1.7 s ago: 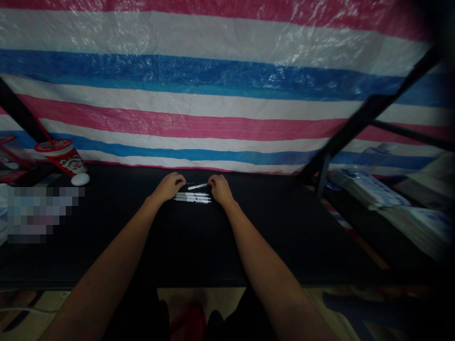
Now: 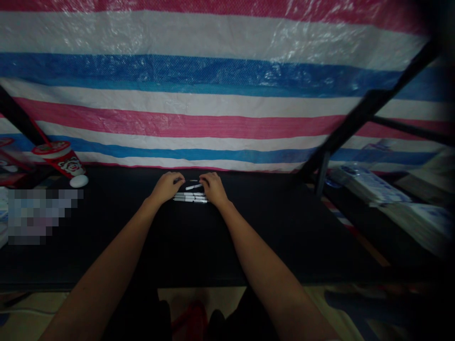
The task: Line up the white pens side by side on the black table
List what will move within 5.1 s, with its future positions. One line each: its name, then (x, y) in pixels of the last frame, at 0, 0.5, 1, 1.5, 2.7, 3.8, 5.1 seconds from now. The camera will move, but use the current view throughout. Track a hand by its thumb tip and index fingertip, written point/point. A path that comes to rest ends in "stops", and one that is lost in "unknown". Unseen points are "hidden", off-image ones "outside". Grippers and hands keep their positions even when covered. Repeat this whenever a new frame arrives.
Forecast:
white pen: (195, 187) (199, 184) (192, 183) (193, 182) stops
thin pen refill: (191, 181) (182, 182) hidden hidden hidden hidden hidden
left hand: (184, 181)/(186, 182) (175, 182)/(176, 184) (186, 185)/(189, 181) (188, 180)/(188, 183) (182, 179)/(186, 180) (184, 178)/(179, 176) (185, 179)/(182, 178)

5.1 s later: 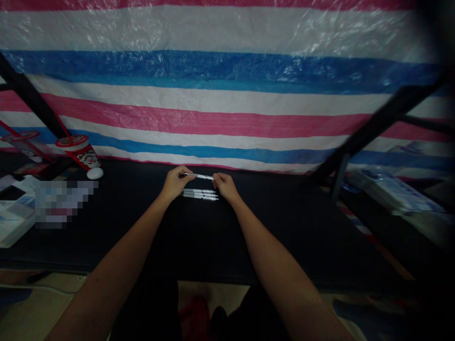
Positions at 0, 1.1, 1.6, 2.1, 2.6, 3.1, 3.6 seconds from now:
left hand: (195, 176)/(191, 175) (185, 167)/(191, 172) (180, 163)/(192, 172) (179, 163)/(192, 172) (177, 161)/(193, 172) (190, 172)/(192, 172) (190, 177)/(189, 181)
right hand: (213, 173)/(213, 182) (220, 170)/(216, 170) (221, 171)/(219, 170) (221, 171)/(219, 170) (221, 171)/(219, 170) (222, 169)/(217, 169) (213, 180)/(213, 186)

